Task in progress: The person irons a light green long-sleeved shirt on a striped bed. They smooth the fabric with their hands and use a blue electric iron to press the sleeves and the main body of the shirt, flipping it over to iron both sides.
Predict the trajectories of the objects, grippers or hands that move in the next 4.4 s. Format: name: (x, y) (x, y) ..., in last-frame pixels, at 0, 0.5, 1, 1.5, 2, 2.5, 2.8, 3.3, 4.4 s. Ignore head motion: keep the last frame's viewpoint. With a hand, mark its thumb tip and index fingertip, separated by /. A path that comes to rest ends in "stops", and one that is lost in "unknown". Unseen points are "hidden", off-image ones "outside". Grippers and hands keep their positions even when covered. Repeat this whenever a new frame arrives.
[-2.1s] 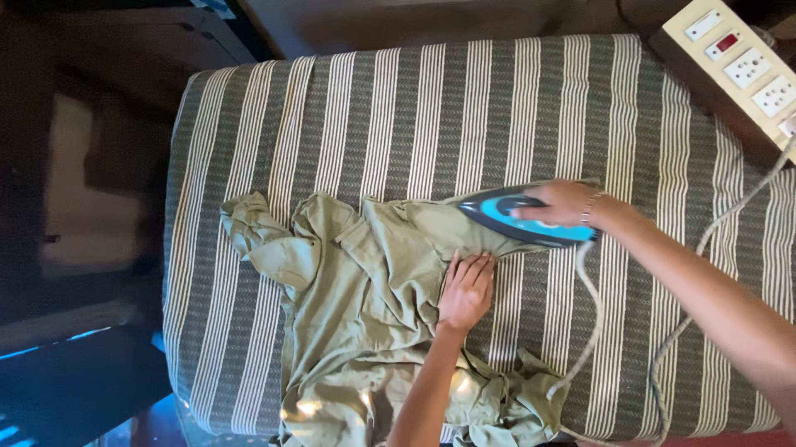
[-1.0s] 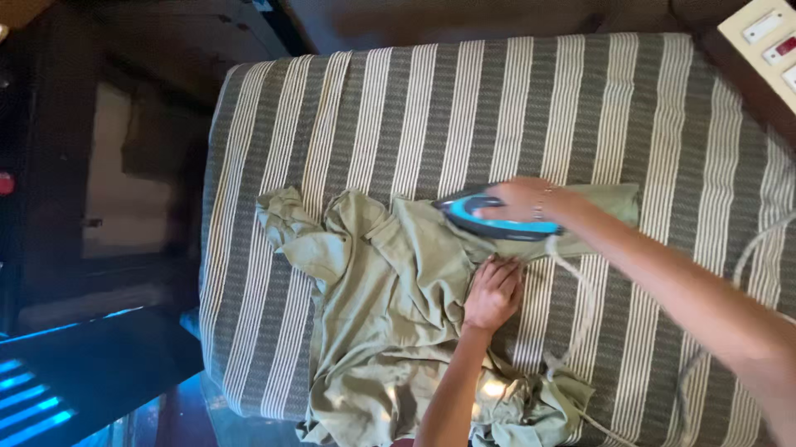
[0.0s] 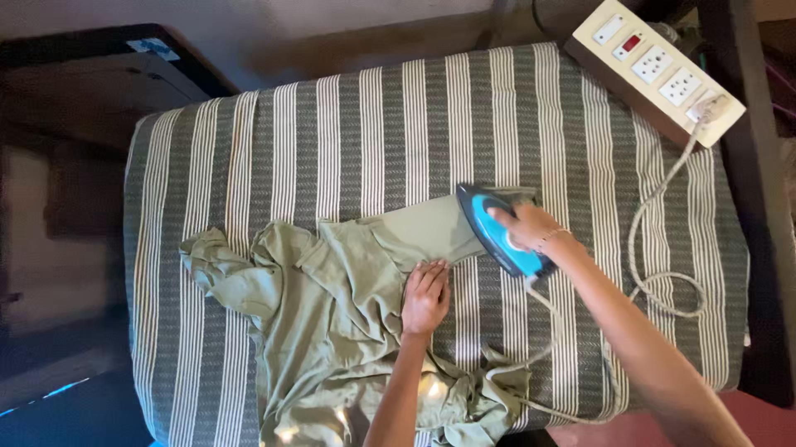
blue electric iron: (504, 231) (506, 238) (552, 277) (559, 268) (609, 293) (546, 271) (489, 266) (406, 247) (448, 259)
left hand: (444, 280)/(446, 266) (443, 282)/(445, 269) (443, 284)/(445, 270) (442, 289)/(449, 270) (530, 252)/(535, 236) (459, 281)/(465, 262) (397, 293)/(399, 282) (398, 298)/(387, 296) (388, 299)/(381, 301)
right hand: (491, 213)/(513, 233) (503, 213)/(518, 232) (554, 248)/(556, 277) (579, 262)/(568, 267) (630, 279)/(618, 292) (548, 261)/(552, 275) (480, 256)/(497, 269) (390, 233)/(406, 224) (442, 241)/(456, 255)

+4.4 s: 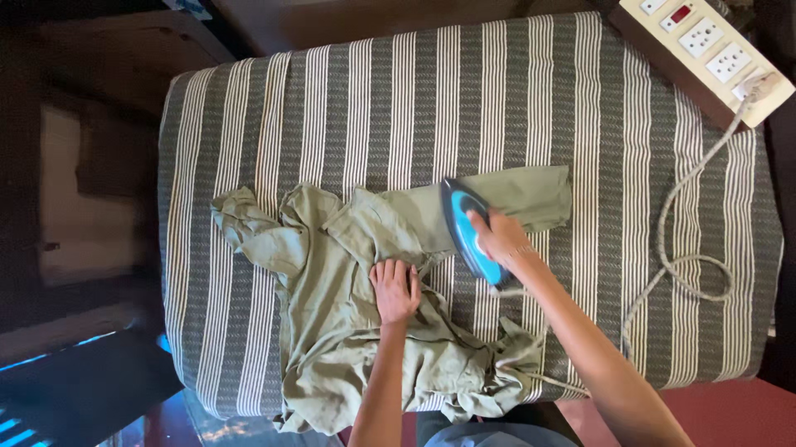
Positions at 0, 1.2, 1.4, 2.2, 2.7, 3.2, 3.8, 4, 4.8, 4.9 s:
blue electric iron: (474, 233) (678, 173) stops
light green long-sleeved shirt: (361, 304) (361, 304) (361, 304) (440, 316) (450, 331) (447, 331) (443, 334) stops
left hand: (414, 269)/(406, 271) (498, 305)/(497, 281) (412, 314)/(398, 284) (325, 299)/(319, 279) (287, 293)/(284, 296) (307, 271)/(311, 282) (310, 288)/(307, 264) (297, 277)/(285, 247) stops
right hand: (471, 214)/(483, 229) (673, 236)/(700, 236) (518, 256)/(524, 243) (471, 280)/(484, 250) (480, 335)/(486, 269) (433, 319)/(459, 270) (436, 297)/(452, 265) (427, 305)/(452, 264) (457, 311)/(490, 276) (508, 289)/(539, 277)

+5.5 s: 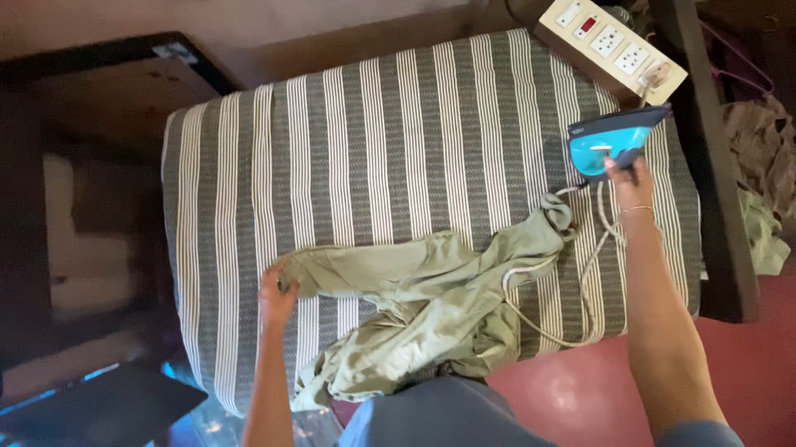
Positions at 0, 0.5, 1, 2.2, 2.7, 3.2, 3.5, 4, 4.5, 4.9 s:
blue electric iron: (609, 144) (530, 197) (448, 250) (447, 224) (439, 241) (370, 249) (399, 247) (340, 258) (306, 258) (403, 232)
light green long-sleeved shirt: (429, 302) (432, 297) (430, 296) (427, 288) stops
left hand: (297, 283)/(284, 261) (295, 283)/(281, 259) (294, 283)/(275, 253) (351, 284)/(358, 271) (365, 296)/(365, 284) (355, 310)/(355, 299) (316, 300)/(311, 294) (286, 284)/(276, 285) (289, 289)/(276, 291) (304, 291)/(294, 289)
right hand: (607, 163)/(615, 165) (645, 184)/(665, 184) (444, 260)/(452, 238) (439, 231)/(451, 214) (435, 247)/(444, 229) (360, 263)/(369, 246) (389, 265)/(398, 246) (331, 270)/(344, 250) (299, 267)/(314, 247) (396, 228)/(412, 222)

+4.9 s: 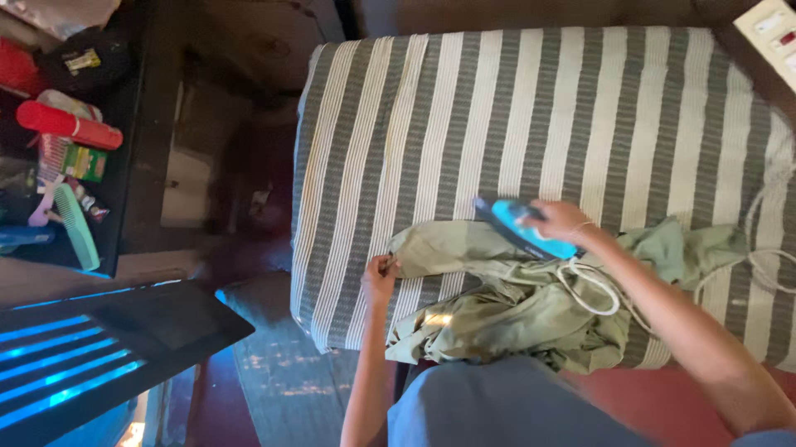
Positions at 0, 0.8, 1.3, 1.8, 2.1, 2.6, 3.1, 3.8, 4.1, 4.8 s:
blue electric iron: (530, 228) (634, 170) (639, 164) (644, 166) (638, 148) (529, 263) (474, 262) (502, 265) (478, 262) (554, 241)
left hand: (397, 263)/(387, 258) (384, 250)/(379, 237) (394, 271)/(380, 237) (394, 262)/(380, 231) (399, 259)/(382, 228) (401, 274)/(385, 274) (391, 273)/(376, 271) (389, 276)/(374, 274) (388, 278)/(374, 276) (399, 282)/(386, 272)
right hand: (520, 223)/(531, 220) (609, 201)/(651, 177) (555, 284)/(554, 229) (655, 193)/(660, 181) (631, 168)/(637, 163) (528, 281)/(542, 271) (464, 278)/(486, 266) (483, 269)/(505, 261) (459, 262)/(483, 257) (576, 223)/(572, 232)

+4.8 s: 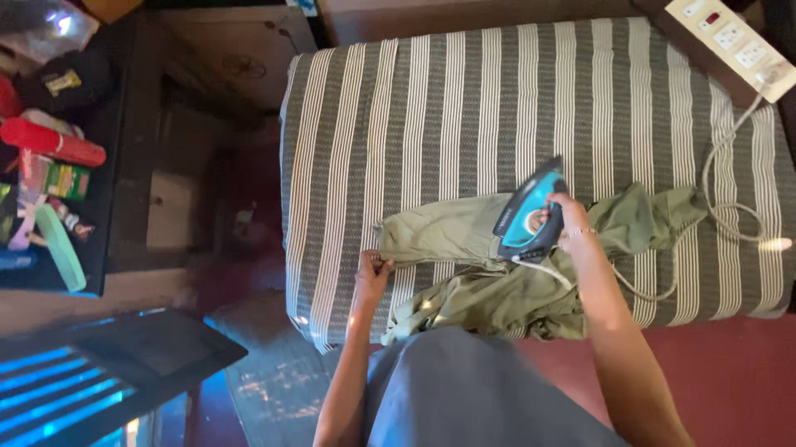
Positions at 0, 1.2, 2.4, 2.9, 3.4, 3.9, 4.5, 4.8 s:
blue electric iron: (531, 211) (478, 227) (430, 237) (400, 236) (392, 231) (384, 232) (397, 224) (401, 247)
light green long-sleeved shirt: (516, 267) (528, 265) (529, 253) (518, 254) stops
left hand: (391, 264)/(378, 256) (389, 262)/(379, 257) (387, 242)/(375, 237) (378, 269)/(372, 263) (346, 258)/(330, 244) stops
right hand: (549, 194)/(546, 203) (500, 204)/(495, 215) (420, 230)/(438, 244) (393, 224)/(410, 242) (387, 218)/(397, 229) (379, 219)/(390, 234) (394, 217)/(404, 224) (395, 239)/(409, 251)

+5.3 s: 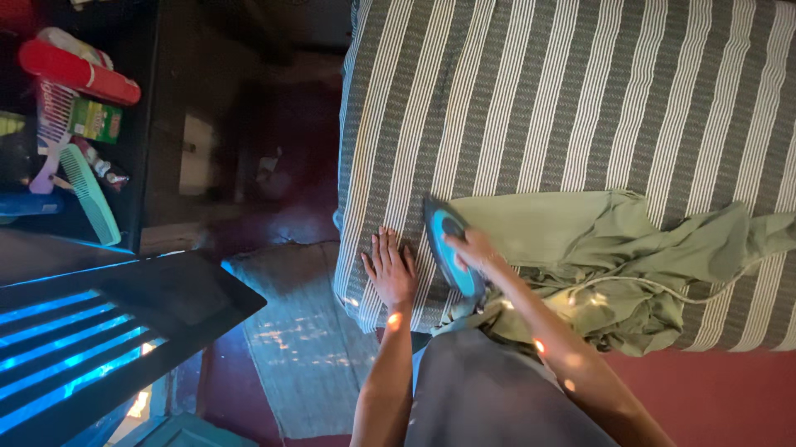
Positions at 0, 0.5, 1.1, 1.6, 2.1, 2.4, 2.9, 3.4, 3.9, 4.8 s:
blue electric iron: (453, 248) (505, 251) (536, 241) (540, 240) (546, 214) (483, 229) (499, 248) (525, 250) (545, 229) (463, 236)
left hand: (404, 248)/(388, 229) (405, 249)/(388, 230) (408, 249)/(391, 231) (408, 250)/(392, 232) (412, 238)/(396, 225) (492, 247)/(469, 238) (515, 258)/(500, 238) (540, 252)/(520, 238) (558, 228)/(534, 218) (472, 229)/(453, 225)
right hand: (445, 238)/(456, 254) (495, 257)/(507, 254) (533, 262)/(543, 247) (533, 253)/(541, 242) (577, 210)/(553, 220) (499, 239)/(487, 243) (550, 290)/(560, 284) (539, 298)/(538, 287) (533, 310)/(537, 287) (539, 292)/(536, 279)

